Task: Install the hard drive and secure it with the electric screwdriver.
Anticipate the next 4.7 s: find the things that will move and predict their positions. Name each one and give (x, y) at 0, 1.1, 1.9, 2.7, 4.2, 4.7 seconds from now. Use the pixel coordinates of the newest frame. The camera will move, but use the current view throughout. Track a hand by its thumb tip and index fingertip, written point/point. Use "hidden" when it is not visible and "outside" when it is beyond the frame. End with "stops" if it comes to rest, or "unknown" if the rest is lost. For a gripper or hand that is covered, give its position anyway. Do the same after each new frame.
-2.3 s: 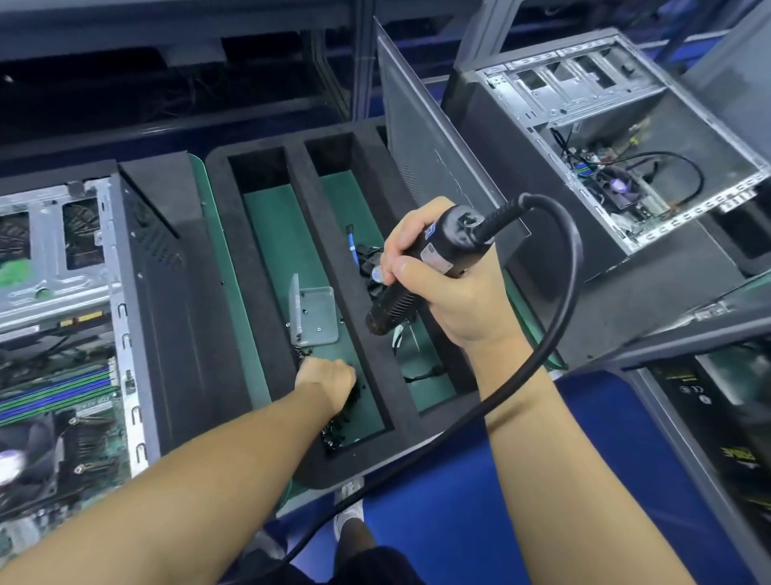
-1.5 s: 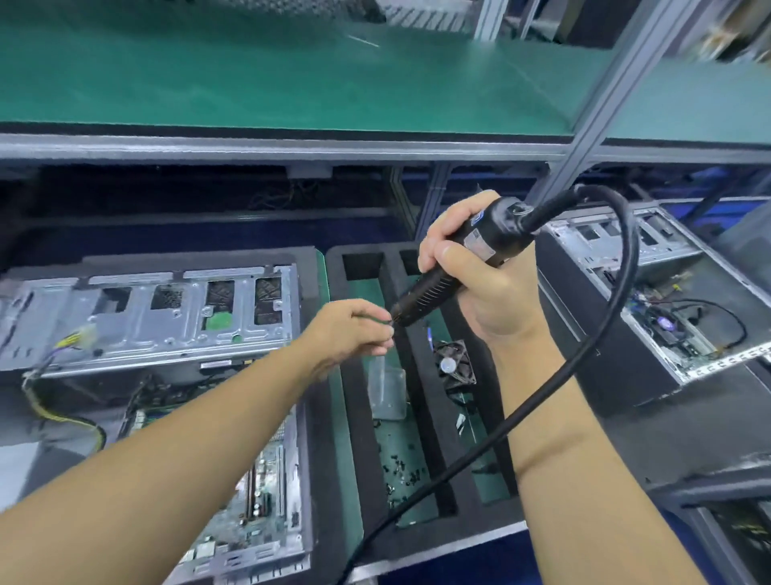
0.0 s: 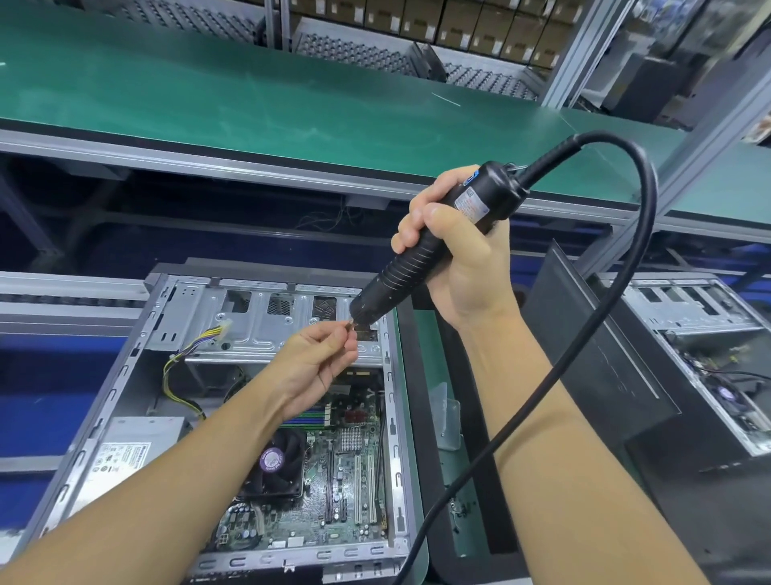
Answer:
black corded electric screwdriver: (436, 245) (412, 227) (412, 245) (412, 246) (446, 230) (588, 355)
left hand: (345, 334)/(355, 331) (364, 313)/(359, 295) (345, 349)/(302, 372) (344, 349)/(304, 369) (344, 359)/(338, 402) (469, 412)/(457, 423)
right hand: (413, 218)/(426, 202) (387, 206)/(396, 191) (391, 232)/(395, 222) (390, 234)/(393, 225) (420, 217)/(427, 203) (556, 345)/(572, 334)

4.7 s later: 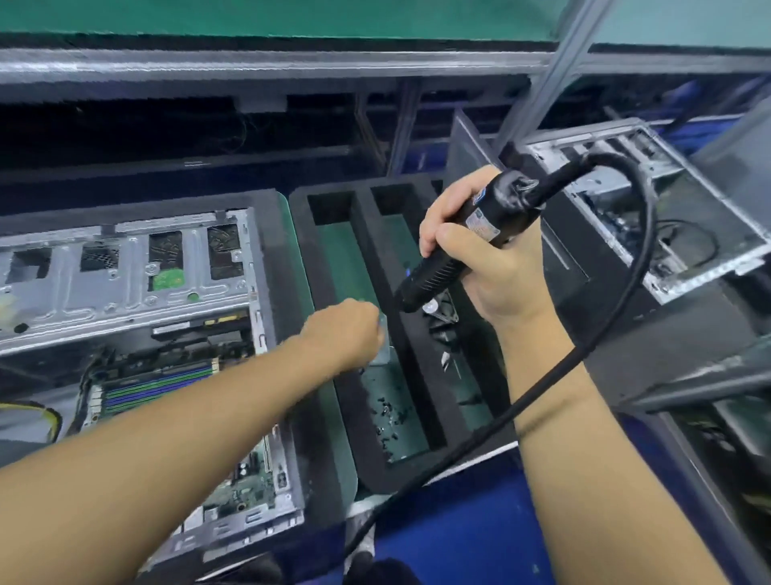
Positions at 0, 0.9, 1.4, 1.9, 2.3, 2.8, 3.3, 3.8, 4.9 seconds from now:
black corded electric screwdriver: (466, 241) (514, 317) (510, 326) (519, 332) (531, 274) (428, 117) (263, 119) (224, 125) (42, 173)
small screw: hidden hidden hidden hidden hidden (338, 243) (262, 261) (252, 265) hidden
left hand: (375, 331)/(362, 345) (383, 427)/(384, 398) (385, 457)/(385, 438) (380, 447)/(389, 427) (416, 348)/(410, 346) (324, 263)/(329, 250) (257, 279)/(261, 257) (241, 283)/(251, 261) (127, 290)/(123, 275)
right hand: (430, 236)/(442, 217) (481, 312)/(493, 298) (476, 320)/(490, 307) (487, 325)/(501, 319) (494, 263)/(510, 249) (366, 104)/(381, 53) (219, 81)/(211, 34) (177, 94)/(156, 48) outside

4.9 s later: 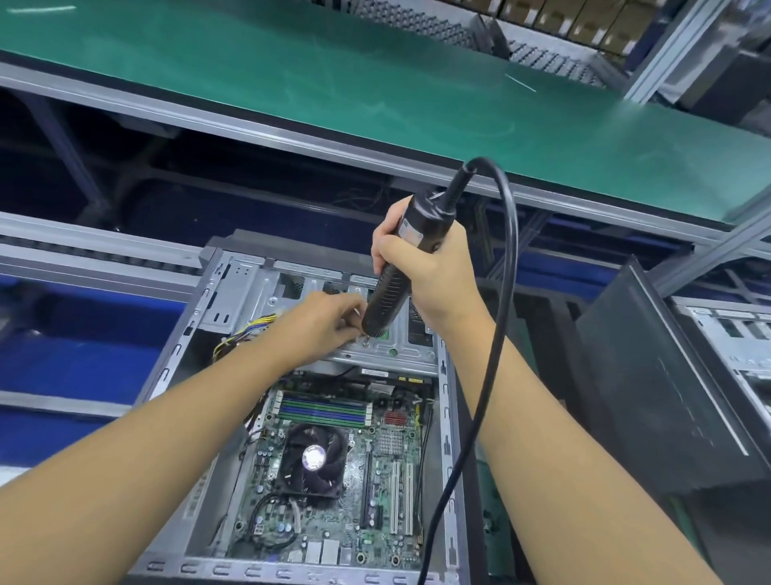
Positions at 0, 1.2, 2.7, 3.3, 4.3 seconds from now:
black corded electric screwdriver: (406, 262) (375, 271) (509, 299) (731, 396) (559, 567)
left hand: (355, 332)/(364, 323) (378, 357)/(359, 369) (369, 343)/(360, 361) (370, 362)/(376, 389) (507, 416)/(502, 423)
right hand: (379, 240)/(385, 239) (363, 245)/(367, 245) (455, 257)/(465, 252) (555, 301)/(578, 293) (484, 468)/(489, 415)

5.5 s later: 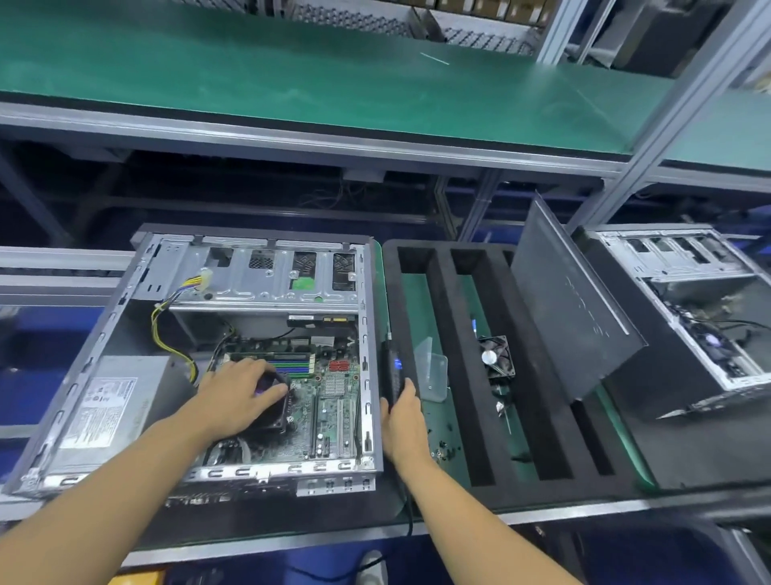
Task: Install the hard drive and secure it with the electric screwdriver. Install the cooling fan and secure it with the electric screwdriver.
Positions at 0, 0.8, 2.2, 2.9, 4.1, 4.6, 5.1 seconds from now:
black corded electric screwdriver: (393, 376) (397, 377) (400, 411) stops
black square cooling fan: (494, 357) (494, 357) (491, 344) (407, 287) (224, 357) (247, 384) (233, 395)
left hand: (284, 380)/(276, 371) (300, 350)/(301, 351) (450, 326)/(447, 336) (402, 270)/(401, 256) (199, 386)/(203, 370) (212, 393)/(216, 371) (228, 394)/(246, 370)
right hand: (386, 395)/(410, 379) (380, 398)/(413, 383) (497, 348)/(502, 350) (430, 315)/(423, 289) (267, 331)/(260, 316) (272, 353)/(259, 327) (246, 355)/(252, 344)

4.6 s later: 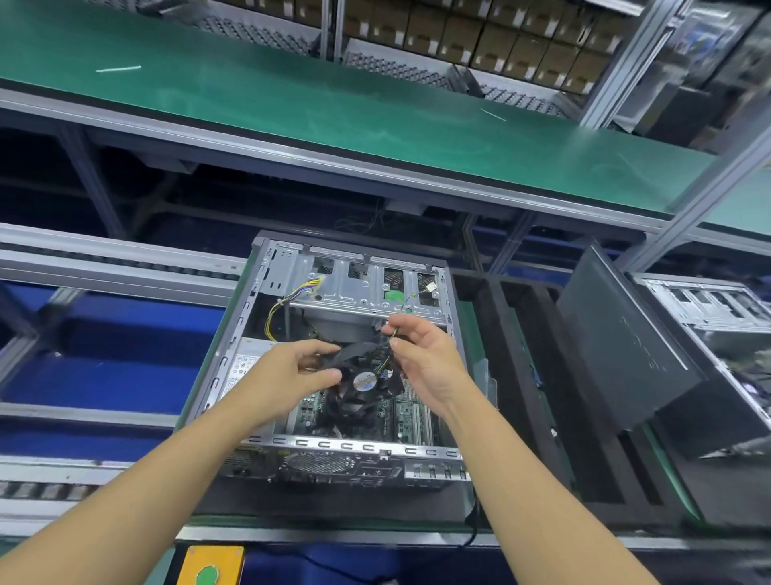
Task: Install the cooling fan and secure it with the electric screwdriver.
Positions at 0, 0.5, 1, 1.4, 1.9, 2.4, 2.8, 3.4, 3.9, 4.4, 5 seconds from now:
black square cooling fan: (364, 375) (359, 381) (350, 421) (340, 431) (337, 431) (347, 430) (341, 429) hidden hidden (356, 420) (329, 412)
left hand: (346, 377)/(347, 359) (364, 378)/(366, 362) (333, 431)/(352, 405) (372, 433)/(362, 435) (349, 425)/(347, 429) (341, 479)/(364, 432) (328, 466)/(350, 442) (329, 461)/(363, 417) (329, 457)/(355, 419) (357, 464)/(365, 408) (445, 375)/(436, 365)
right hand: (386, 350)/(383, 326) (377, 347)/(400, 336) (387, 398)/(382, 392) (378, 412)/(368, 412) (379, 398)/(369, 416) (370, 410)/(368, 432) (360, 420)/(368, 441) (405, 408)/(420, 435) (522, 469)/(508, 453) (480, 441)/(484, 434) (469, 435)/(470, 442)

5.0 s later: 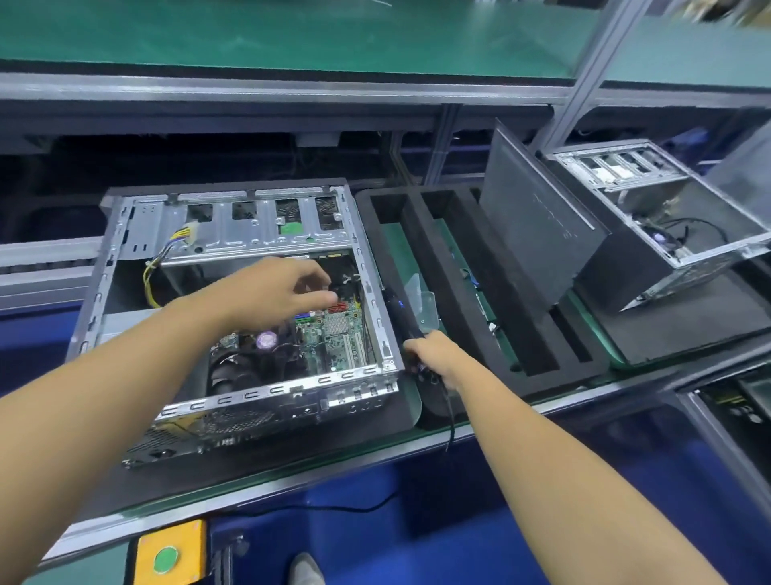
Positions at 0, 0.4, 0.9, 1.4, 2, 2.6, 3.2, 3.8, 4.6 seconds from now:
black corded electric screwdriver: (410, 334) (492, 305) (520, 325) (508, 330) (512, 330) (509, 333) (509, 334) (515, 318) (523, 314)
left hand: (343, 292)/(337, 286) (456, 286)/(476, 289) (421, 337)/(427, 339) (420, 344)/(428, 337) (444, 359)/(444, 351) (432, 373)/(432, 362) (446, 371)/(444, 365) (452, 265)/(447, 258) (446, 267)/(445, 256)
right hand: (403, 348)/(408, 355) (488, 329)/(490, 318) (515, 328)/(506, 329) (509, 333)/(496, 325) (511, 333)/(497, 328) (508, 335)/(495, 330) (507, 335)/(494, 331) (511, 323)/(499, 316) (521, 321)/(506, 307)

